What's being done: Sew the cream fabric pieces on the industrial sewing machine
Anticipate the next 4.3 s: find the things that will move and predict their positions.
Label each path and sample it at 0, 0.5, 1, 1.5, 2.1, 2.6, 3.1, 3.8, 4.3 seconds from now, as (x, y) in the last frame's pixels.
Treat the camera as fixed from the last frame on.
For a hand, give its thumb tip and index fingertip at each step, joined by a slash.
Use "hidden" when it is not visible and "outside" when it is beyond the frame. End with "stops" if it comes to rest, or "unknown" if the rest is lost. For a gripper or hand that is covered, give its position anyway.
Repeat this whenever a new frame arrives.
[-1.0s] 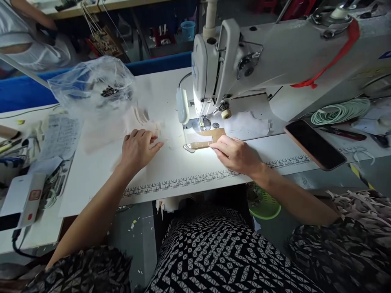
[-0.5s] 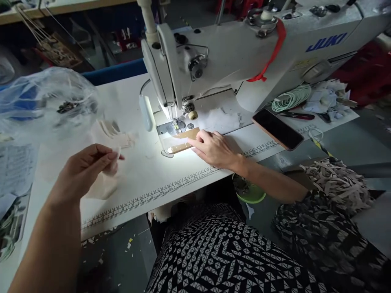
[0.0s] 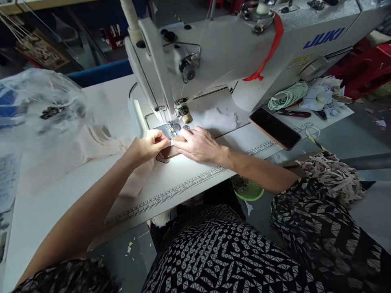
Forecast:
cream fabric piece: (138, 177) (138, 179) (139, 179) (134, 165) (133, 166) (134, 167) (132, 163) (131, 165) (130, 166)
left hand: (171, 142)/(166, 146) (173, 140)/(168, 143) (172, 139)/(168, 143) (169, 152)/(175, 144) (173, 148)/(175, 137) (174, 147)/(177, 138) (172, 148)/(175, 137) stops
right hand: (177, 148)/(176, 143) (183, 143)/(183, 144) (180, 146)/(176, 144) (179, 145)/(179, 144) (185, 136)/(183, 138) (184, 131)/(183, 132) (176, 128)/(173, 122) (176, 130)/(173, 127) (176, 130)/(170, 125)

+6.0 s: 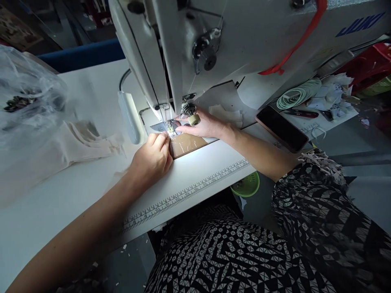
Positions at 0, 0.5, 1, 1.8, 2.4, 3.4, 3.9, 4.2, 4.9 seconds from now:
right hand: (177, 129)/(170, 123) (175, 131)/(170, 125) (175, 131)/(171, 126) (173, 132)/(174, 121) (173, 132)/(175, 122) (174, 132)/(174, 124) (173, 131)/(171, 122) (173, 131)/(175, 125) (189, 116)/(187, 120)

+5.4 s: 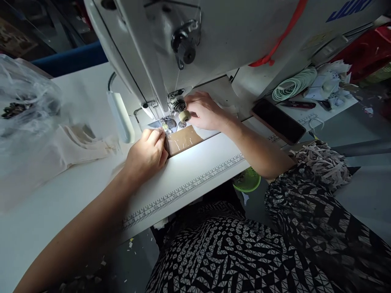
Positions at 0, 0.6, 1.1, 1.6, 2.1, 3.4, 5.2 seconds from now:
cream fabric piece: (119, 169) (118, 169) (118, 168) (120, 170) (119, 166) (130, 195) (109, 199)
left hand: (162, 146)/(168, 132) (161, 145)/(167, 132) (160, 145)/(168, 133) (161, 145)/(168, 134) (159, 142)/(167, 131) (142, 163)/(142, 166) (131, 152)/(134, 151)
right hand: (185, 113)/(183, 119) (177, 119)/(189, 119) (174, 111)/(186, 118) (178, 114)/(188, 117) (175, 111)/(183, 119) (149, 163)/(158, 150) unknown

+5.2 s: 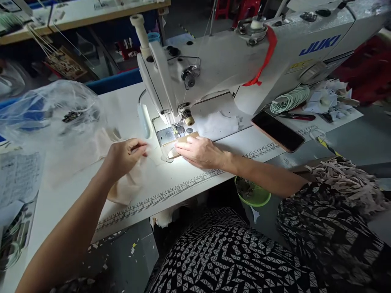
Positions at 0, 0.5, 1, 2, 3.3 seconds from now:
cream fabric piece: (127, 184) (137, 153) (139, 151) stops
left hand: (148, 148)/(149, 149) (172, 143)/(169, 147) (172, 143)/(169, 146) (175, 151)/(180, 142) (175, 147)/(179, 141)

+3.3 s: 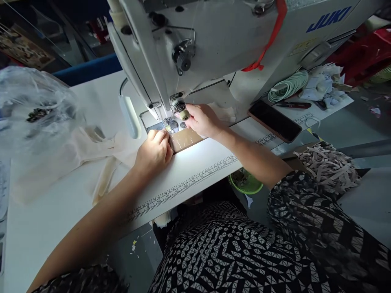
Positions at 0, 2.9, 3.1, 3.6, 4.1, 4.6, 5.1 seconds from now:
cream fabric piece: (127, 151) (171, 233) (170, 228) (174, 203) (169, 210) (161, 219) (161, 219)
left hand: (168, 144)/(173, 138) outside (142, 277)/(143, 275) (154, 224)/(149, 227) unknown
right hand: (179, 113)/(181, 120) (181, 242)/(176, 239) (193, 221)/(190, 219) (195, 190)/(191, 189) (221, 150)/(216, 151) (216, 109)/(214, 111) (219, 113)/(217, 114)

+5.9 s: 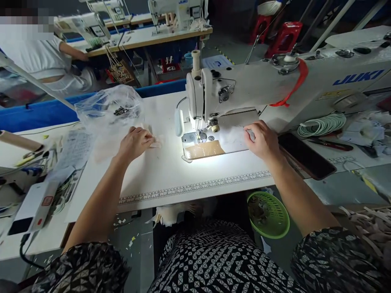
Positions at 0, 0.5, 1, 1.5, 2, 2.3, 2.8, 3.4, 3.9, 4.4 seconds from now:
cream fabric piece: (147, 140) (148, 145) (150, 156) (152, 169) (166, 151) (168, 150) (167, 151) (163, 166) (166, 149) (166, 148)
right hand: (248, 133)/(244, 132) (207, 152)/(201, 148) (192, 151)/(191, 148) (198, 157)/(201, 157) (200, 159)/(202, 157) (206, 155)/(205, 157) (207, 153)/(200, 153) (206, 154)/(201, 153) (216, 145)/(209, 144) (216, 146)/(210, 147)

